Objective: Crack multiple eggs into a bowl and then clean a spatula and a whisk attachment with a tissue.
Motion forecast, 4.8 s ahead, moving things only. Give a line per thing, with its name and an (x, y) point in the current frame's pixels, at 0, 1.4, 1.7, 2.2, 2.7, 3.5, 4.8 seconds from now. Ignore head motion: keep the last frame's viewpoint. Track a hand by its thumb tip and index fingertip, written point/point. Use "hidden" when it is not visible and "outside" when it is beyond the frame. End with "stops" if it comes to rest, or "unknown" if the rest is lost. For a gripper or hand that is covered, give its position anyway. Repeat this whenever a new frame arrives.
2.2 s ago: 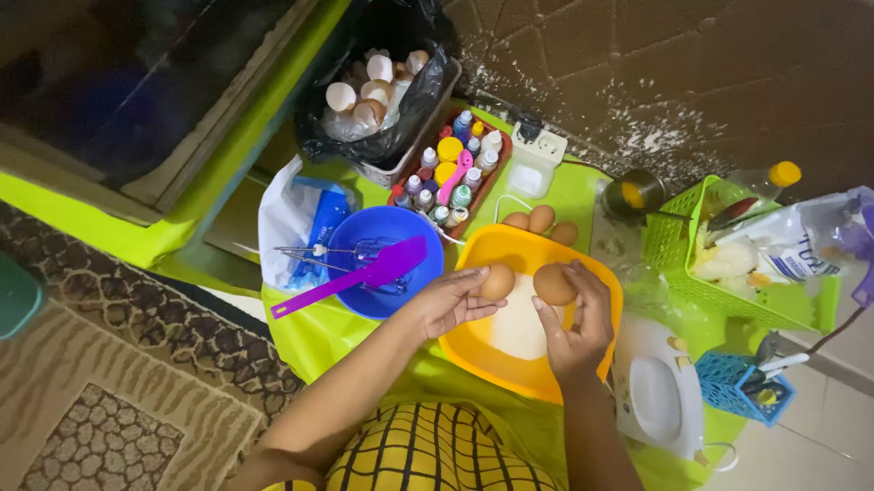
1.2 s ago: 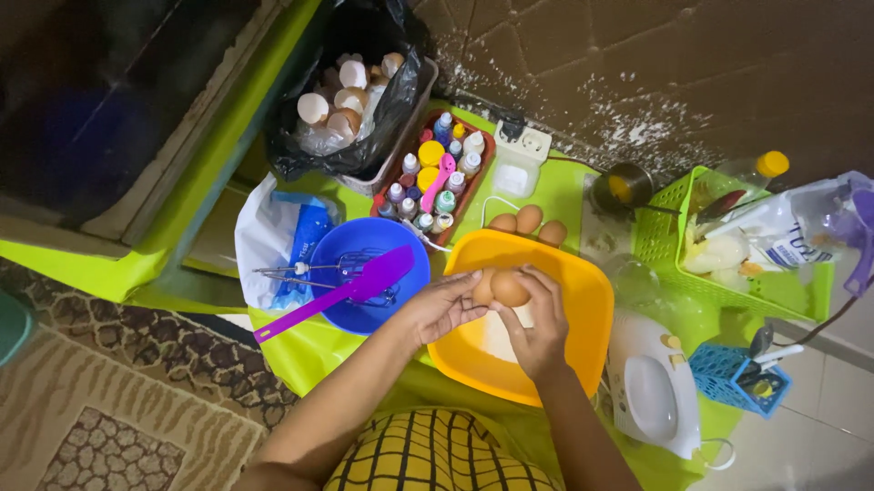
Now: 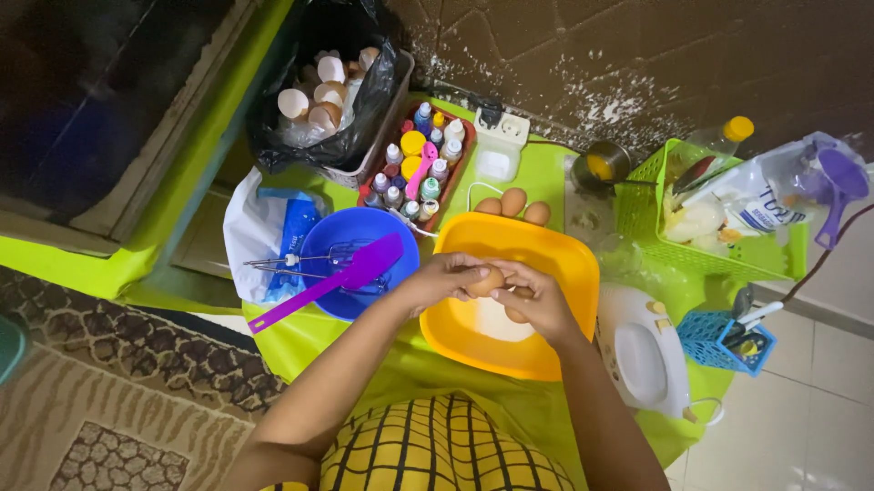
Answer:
brown egg: (483, 280) (486, 276) (487, 275) (491, 277) (517, 278) (538, 284) (523, 291)
brown egg: (518, 306) (514, 289) (513, 289) (520, 293) (557, 304) (582, 317) (573, 318)
left hand: (483, 274)/(481, 265) (486, 293)/(483, 275) (486, 292)/(483, 268) (479, 295)/(487, 265) (484, 284)/(517, 270) (503, 281)/(532, 270) (483, 303)/(511, 264)
right hand: (490, 300)/(492, 262) (489, 295)/(496, 266) (491, 294)/(500, 266) (498, 303)/(503, 267) (536, 295)/(534, 263) (563, 297)/(553, 268) (548, 321)/(544, 280)

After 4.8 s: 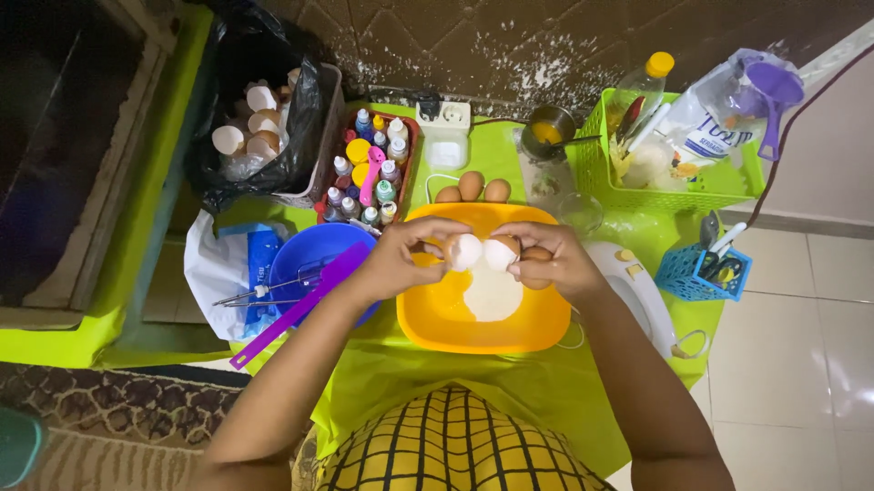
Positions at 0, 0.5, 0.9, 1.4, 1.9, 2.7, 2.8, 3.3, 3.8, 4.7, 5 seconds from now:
brown egg: (482, 252) (491, 239) (499, 238) (468, 249) (464, 262) (232, 144) stops
brown egg: (535, 266) (534, 258) (542, 260) (507, 288) (496, 294) (508, 271) (506, 265) (494, 240) (493, 240) (495, 222) (475, 235)
brown egg: (448, 195) (448, 195) (448, 195) (448, 195) (448, 195) (448, 195) (448, 195) (451, 189) (443, 174) (452, 240) (450, 248)
left hand: (446, 272)/(462, 228) (454, 248)/(480, 239) (462, 251)/(483, 239) (454, 270)/(448, 230) (463, 286)/(458, 248) (253, 160)/(209, 124) (283, 149)/(238, 110) (458, 200)/(441, 186) (452, 178)/(437, 173) (442, 231)/(451, 232) (446, 239)/(452, 238)
right hand: (513, 275)/(500, 237) (509, 253)/(503, 221) (517, 252)/(511, 223) (499, 260)/(495, 262) (481, 267)/(476, 274) (502, 245)/(491, 245) (501, 242)/(491, 243) (489, 257)/(484, 227) (485, 252)/(490, 231) (476, 239)/(498, 201) (465, 250)/(478, 211)

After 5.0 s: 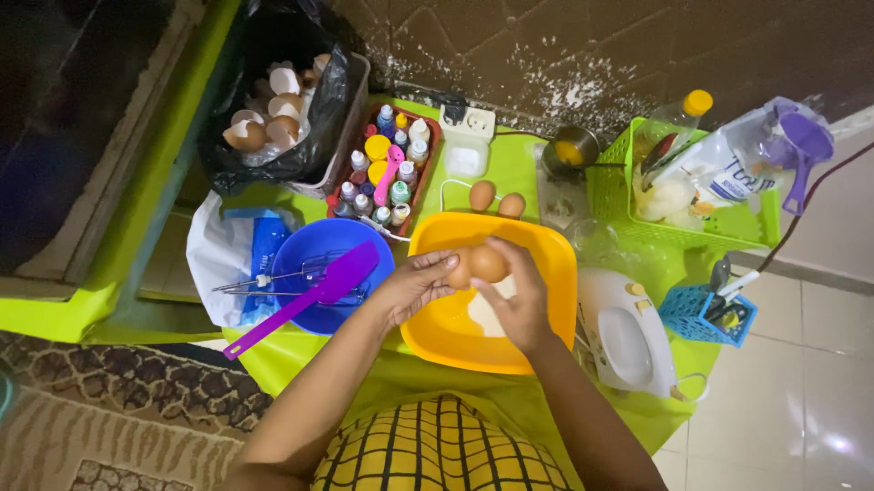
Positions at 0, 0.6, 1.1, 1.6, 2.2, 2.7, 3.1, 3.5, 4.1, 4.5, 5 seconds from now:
brown egg: (489, 263) (499, 300) (492, 296) (493, 283) hidden hidden hidden hidden hidden hidden (521, 270)
brown egg: (459, 267) (469, 268) (466, 268) (467, 268) (473, 263) (483, 255) (486, 253) (487, 252) (490, 252) (492, 252) (476, 242)
left hand: (456, 259)/(462, 256) (472, 289)/(465, 255) (467, 287)/(459, 265) (463, 286)/(456, 262) (441, 269)/(463, 255) (452, 258)/(476, 250) (456, 262)/(479, 253) (458, 262)/(482, 252) (458, 259)/(480, 253) (457, 261)/(479, 259) (457, 262)/(450, 219)
right hand: (477, 277)/(496, 239) (473, 291)/(474, 251) (467, 289)/(473, 261) (469, 287)/(474, 259) (492, 276)/(480, 256) (509, 270)/(486, 249) (513, 267)/(487, 246) (513, 266)/(490, 246) (515, 269)/(491, 249) (510, 273)/(498, 250) (497, 274)/(501, 238)

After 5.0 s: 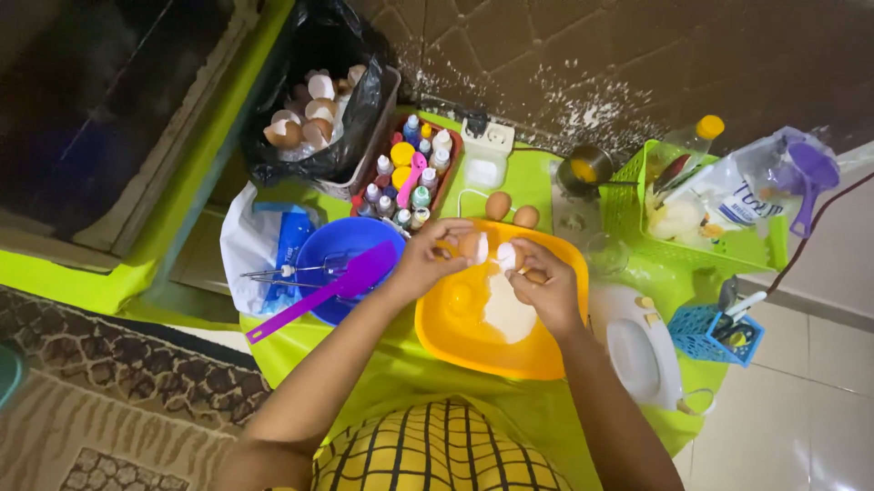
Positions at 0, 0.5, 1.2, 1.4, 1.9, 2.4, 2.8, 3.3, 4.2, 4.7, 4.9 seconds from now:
brown egg: (534, 277) (512, 297) (528, 278) (532, 277) (541, 259) (537, 244) (548, 234) (536, 254) (505, 277) stops
brown egg: (490, 251) (483, 265) (359, 140) (321, 114) (303, 122) stops
brown egg: (497, 205) (497, 205) (497, 205) (497, 205) (502, 202) (504, 198) (496, 216) (485, 267) (463, 271) (475, 276) (479, 280)
left hand: (473, 264)/(470, 223) (479, 282)/(485, 246) (387, 150)/(361, 117) (345, 125)/(308, 72) (509, 219)/(494, 202) (501, 196)/(499, 192) (496, 220)/(495, 195) (478, 265)/(485, 259) (489, 288)/(483, 270) (496, 293)/(482, 280) (502, 297)/(485, 281)
right hand: (510, 279)/(517, 245) (493, 278)/(489, 259) (510, 257)/(510, 247) (522, 260)/(517, 254) (533, 249)/(525, 249) (523, 267)/(525, 241) (525, 264)/(548, 229) (508, 277)/(541, 249) (509, 266)/(503, 267) (503, 294)/(505, 273) (505, 302)/(505, 277)

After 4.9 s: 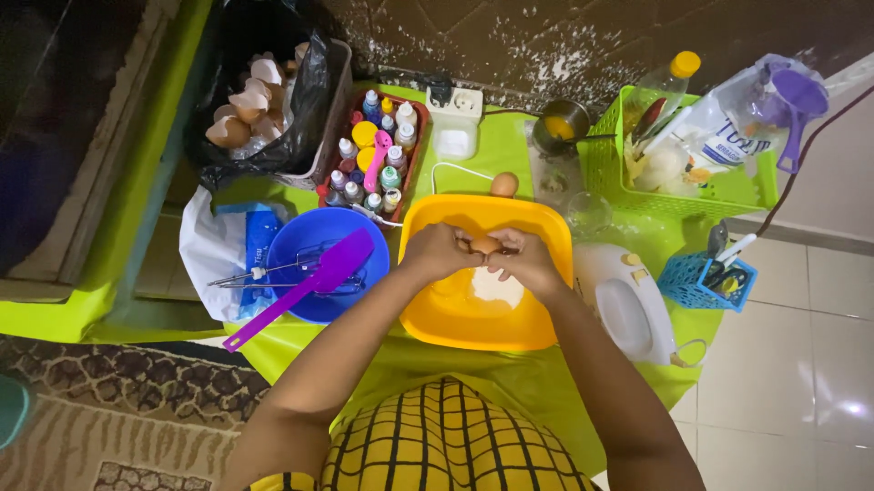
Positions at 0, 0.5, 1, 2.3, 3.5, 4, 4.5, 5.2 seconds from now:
brown egg: (485, 244) (484, 243) (509, 217) (466, 228) (271, 94) stops
brown egg: (460, 245) hidden hidden (436, 240) (310, 124) (427, 203) (457, 229) (460, 234)
brown egg: (504, 184) (504, 184) (504, 184) (504, 184) (501, 176) (516, 164) (488, 226) (518, 252)
left hand: (486, 259)/(468, 245) (474, 262)/(463, 242) (464, 215)/(485, 205) (469, 254)/(457, 216) (298, 95)/(303, 100) (419, 191)/(429, 191) (451, 218)/(459, 222) (449, 221)/(459, 228)
right hand: (491, 264)/(489, 238) (488, 259)/(485, 228) (544, 223)/(509, 205) (489, 241)/(486, 226) (495, 196)/(497, 174) (507, 172)/(514, 148) (467, 238)/(490, 206) (493, 261)/(540, 242)

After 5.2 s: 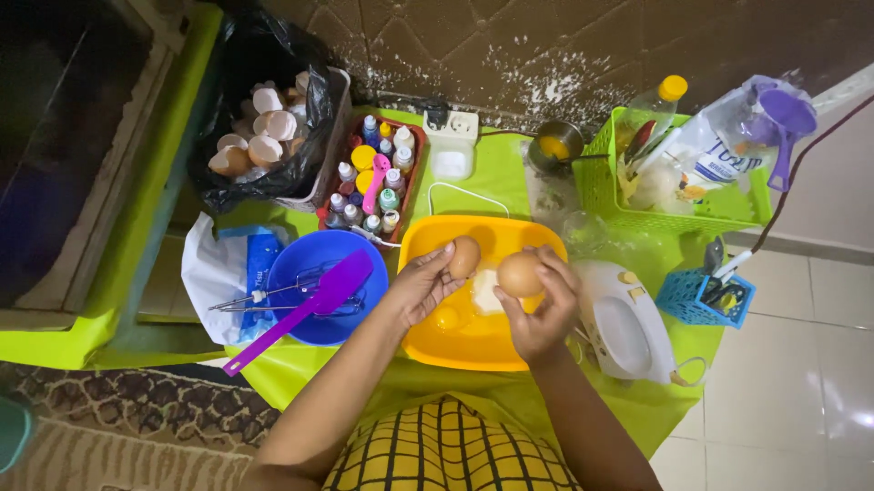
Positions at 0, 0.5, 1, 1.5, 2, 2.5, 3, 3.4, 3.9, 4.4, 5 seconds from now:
brown egg: (463, 256) (464, 260) (456, 269) (467, 263) (469, 265) (469, 264) (475, 247) (480, 236) (495, 226) (486, 245) (470, 254)
brown egg: (520, 274) (509, 260) (507, 278) (497, 282) (498, 274) (500, 271) hidden hidden hidden (531, 263) (506, 270)
left hand: (451, 244)/(462, 250) (453, 247)/(464, 254) (453, 257)/(460, 259) (468, 280)/(460, 256) (466, 282)/(460, 256) (458, 281)/(462, 256) (443, 251)/(466, 240) (455, 262)/(481, 255) (454, 265)/(475, 247) (446, 275)/(463, 257) (435, 277)/(452, 259)
right hand: (496, 286)/(542, 267) (485, 272)/(521, 245) (493, 268)/(493, 252) (472, 283)/(475, 252) (474, 286)/(477, 258) (481, 282)/(479, 252) (500, 256)/(484, 241) (536, 233)/(501, 221) (539, 226)/(514, 211) (523, 243)/(498, 219) (495, 261)/(478, 235)

